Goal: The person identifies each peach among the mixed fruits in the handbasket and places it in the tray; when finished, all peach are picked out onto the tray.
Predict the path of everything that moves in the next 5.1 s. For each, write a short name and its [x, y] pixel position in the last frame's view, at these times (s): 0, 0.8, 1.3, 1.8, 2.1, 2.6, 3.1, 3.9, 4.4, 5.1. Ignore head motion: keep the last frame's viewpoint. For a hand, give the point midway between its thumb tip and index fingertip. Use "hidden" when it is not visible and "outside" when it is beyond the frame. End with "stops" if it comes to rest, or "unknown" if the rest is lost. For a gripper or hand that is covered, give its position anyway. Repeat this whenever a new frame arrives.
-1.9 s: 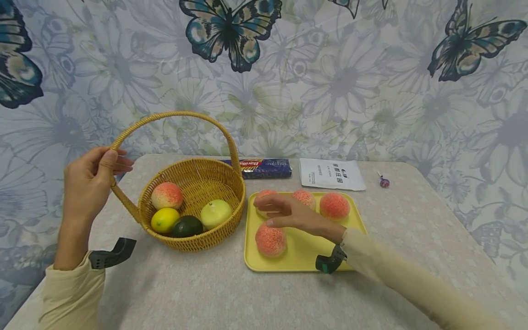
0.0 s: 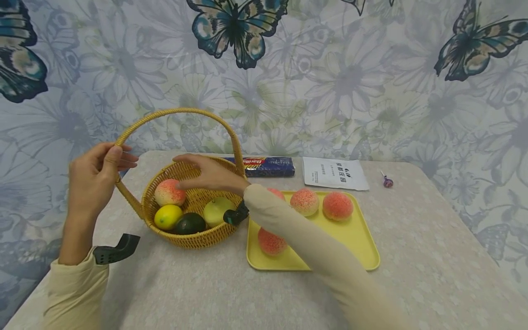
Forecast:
pink peach: [170, 193] [170, 193] [170, 193] [169, 190] [168, 190] [169, 190] [174, 189] [177, 184] [182, 175] [192, 172]
right hand: [169, 172] [158, 174] [160, 178] [159, 185] [160, 187] [161, 188] [166, 187] [169, 181] [173, 175] [180, 168]

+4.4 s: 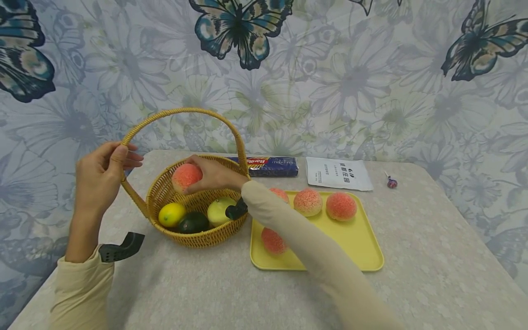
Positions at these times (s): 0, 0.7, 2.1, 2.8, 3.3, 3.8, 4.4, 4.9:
pink peach: [187, 179] [197, 176] [225, 187] [233, 192] [236, 195] [236, 195] [243, 199] [251, 199]
right hand: [177, 179] [185, 172] [214, 184] [223, 189] [228, 189] [227, 188] [235, 193] [244, 193]

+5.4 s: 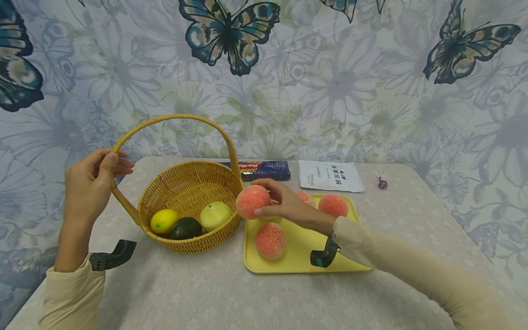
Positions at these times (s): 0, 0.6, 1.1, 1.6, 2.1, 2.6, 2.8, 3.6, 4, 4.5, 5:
pink peach: [253, 202] [265, 205] [276, 210] [286, 215] [296, 222] [304, 230] [305, 233] [304, 238] [306, 237] [304, 236] hidden
right hand: [245, 197] [258, 201] [270, 205] [279, 211] [289, 217] [298, 226] [298, 228] stops

